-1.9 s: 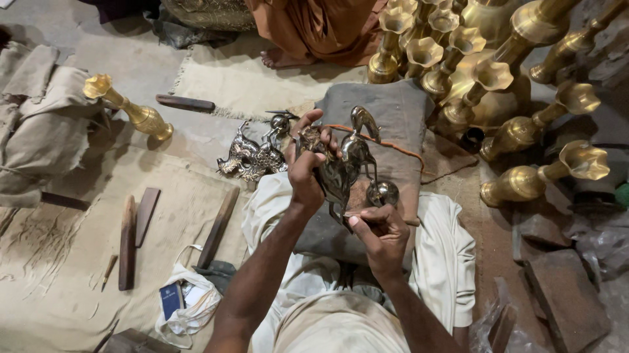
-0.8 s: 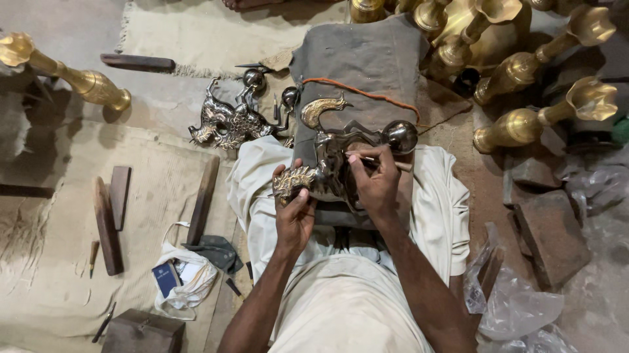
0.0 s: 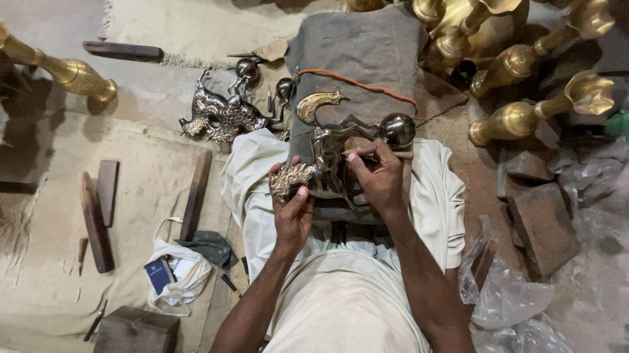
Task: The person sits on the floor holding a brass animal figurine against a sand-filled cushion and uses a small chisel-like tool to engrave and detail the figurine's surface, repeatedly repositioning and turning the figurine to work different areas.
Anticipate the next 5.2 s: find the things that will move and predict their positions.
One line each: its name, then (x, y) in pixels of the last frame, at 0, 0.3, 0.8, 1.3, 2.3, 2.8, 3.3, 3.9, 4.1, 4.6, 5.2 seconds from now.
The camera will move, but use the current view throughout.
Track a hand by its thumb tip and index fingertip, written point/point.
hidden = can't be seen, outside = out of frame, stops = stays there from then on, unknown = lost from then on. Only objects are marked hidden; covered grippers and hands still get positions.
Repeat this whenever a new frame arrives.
small wooden-handled engraving chisel: (378, 154) (381, 164) (380, 178) (382, 182) (382, 201) (376, 159) (374, 151) (375, 178) (376, 182) (377, 195) (388, 181)
left hand: (304, 191)/(279, 163) (305, 190)/(281, 162) (306, 190)/(281, 161) (307, 194)/(282, 166) (305, 195)/(281, 168) (305, 196)/(279, 168) (304, 194)/(279, 166) (305, 193)/(279, 165) (307, 194)/(281, 166) (305, 194)/(280, 165) (311, 199)/(288, 173)
right hand: (350, 154)/(358, 153) (352, 161)/(360, 159) (353, 172)/(358, 171) (355, 185)/(363, 183) (361, 213)/(361, 207) (349, 154)/(358, 151) (347, 157)/(355, 154) (349, 175)/(355, 173) (351, 180)/(358, 177) (353, 199)/(355, 194) (363, 181)/(370, 176)

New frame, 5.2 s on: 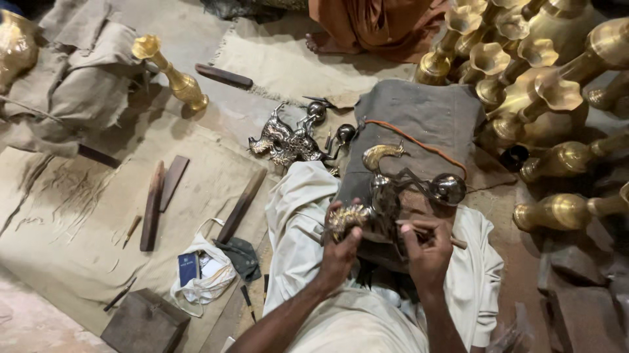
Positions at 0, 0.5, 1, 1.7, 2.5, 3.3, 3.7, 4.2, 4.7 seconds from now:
small wooden-handled engraving chisel: (431, 233) (435, 211) (437, 206) (435, 208) stops
left hand: (357, 231)/(341, 204) (365, 257)/(352, 217) (363, 254)/(350, 213) (366, 257)/(358, 221) stops
right hand: (407, 228)/(415, 225) (413, 201)/(419, 199) (417, 193)/(426, 194) (412, 192)/(424, 195) (409, 197)/(415, 199) (406, 209)/(415, 209) (408, 202)/(420, 202) (406, 204)/(415, 203) (406, 208)/(414, 207)

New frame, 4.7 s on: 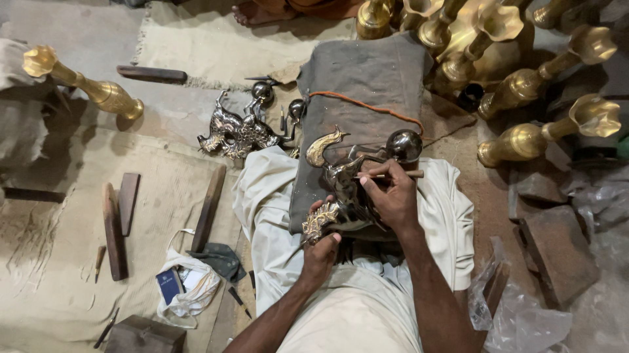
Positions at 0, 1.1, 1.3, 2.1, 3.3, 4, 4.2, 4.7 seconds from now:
dark metal horse figurine with golden mane and tail: (346, 187) (351, 143) (361, 134) (363, 164) (351, 152) (354, 157) (353, 160) (329, 176)
small wooden-handled engraving chisel: (388, 176) (419, 173) (439, 160) (371, 68) (425, 173) (418, 172) (416, 173) (393, 209)
left hand: (337, 239)/(322, 201) (300, 128)/(312, 119) (300, 102)/(323, 105) (346, 226)/(368, 192) (340, 172)/(335, 129) (342, 172)/(336, 128) (340, 173)/(329, 131) (334, 185)/(308, 154)
right hand: (364, 179)/(371, 176) (388, 177)/(396, 171) (404, 163)/(414, 158) (344, 99)/(353, 80) (400, 169)/(412, 164) (387, 165)/(396, 165) (383, 167)/(392, 166) (358, 201)/(367, 196)

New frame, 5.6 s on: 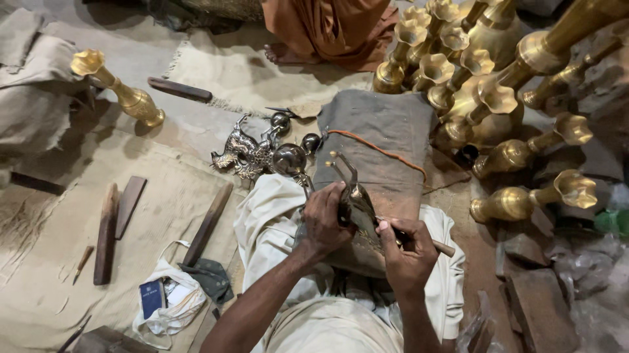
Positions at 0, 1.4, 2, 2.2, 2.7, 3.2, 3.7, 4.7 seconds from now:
dark metal horse figurine with golden mane and tail: (358, 204) (389, 212) (386, 212) (386, 212) (387, 214) (389, 216) (391, 215) (384, 215)
small wooden-handled engraving chisel: (415, 236) (431, 244) (428, 244) (429, 244) (429, 241) (432, 243) (432, 242) (432, 263)
left hand: (352, 215)/(341, 183) (369, 222)/(387, 186) (367, 223)/(383, 185) (366, 221)/(384, 186) (366, 223)/(383, 189) (370, 224)/(386, 189) (370, 222)/(388, 188) (364, 223)/(381, 188)
right hand: (385, 226)/(392, 222) (412, 229)/(421, 232) (408, 231)/(415, 231) (405, 233)/(412, 233) (404, 246)/(408, 243) (412, 229)/(422, 230) (415, 224)/(425, 227) (405, 247)/(421, 247)

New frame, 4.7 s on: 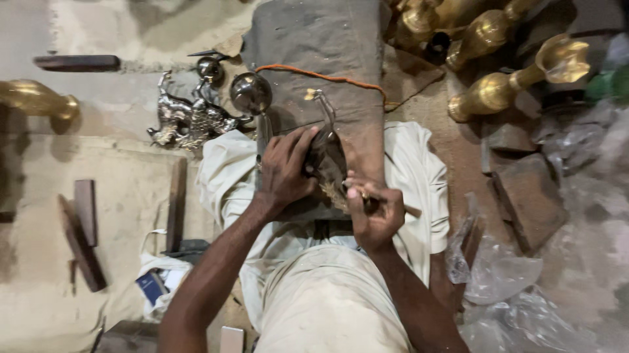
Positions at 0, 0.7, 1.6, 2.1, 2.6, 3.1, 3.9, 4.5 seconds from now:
dark metal horse figurine with golden mane and tail: (326, 157) (337, 152) (337, 144) (337, 145) (333, 142) (327, 138) (303, 153) (284, 176)
small wooden-handled engraving chisel: (383, 200) (392, 174) (389, 167) (387, 169) (390, 168) (381, 165) (354, 199) (336, 222)
left hand: (310, 170)/(313, 128) (320, 165)/(327, 120) (321, 161)/(326, 116) (320, 163)/(327, 116) (321, 154)/(324, 113) (311, 153)/(317, 110) (278, 180)/(269, 161) (242, 169)/(280, 150)
right hand: (353, 190)/(369, 186) (368, 165)/(378, 163) (361, 160)/(370, 157) (359, 171)/(363, 167) (358, 173)/(360, 166) (354, 170)/(359, 164) (331, 195)/(335, 189) (315, 216)/(320, 208)

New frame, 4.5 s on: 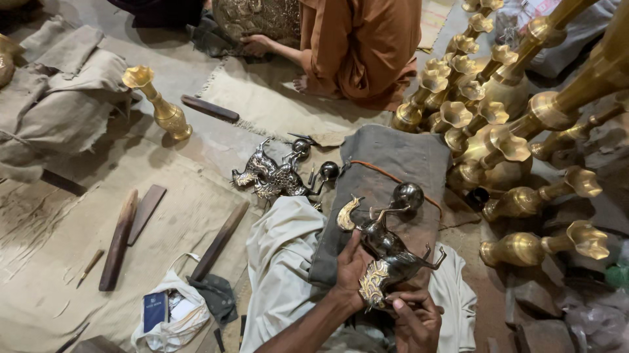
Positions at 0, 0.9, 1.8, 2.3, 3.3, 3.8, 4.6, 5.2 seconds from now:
small wooden-handled engraving chisel: (416, 305) (415, 294) (416, 289) (416, 290) (406, 293) (408, 296) (406, 293) (445, 298)
left hand: (357, 229)/(389, 227) (359, 232)/(388, 240) (362, 234)/(385, 236) (364, 231)/(388, 236) (365, 240)/(383, 242) (369, 238)/(385, 241) (368, 241)/(384, 243) (370, 245)/(390, 243)
right hand: (397, 292)/(403, 287) (389, 288)/(393, 283) (392, 282)/(398, 277) (391, 280)/(397, 275) (382, 297)/(390, 291) (383, 299)/(390, 295) (385, 296)/(392, 293) (420, 290)/(431, 287)

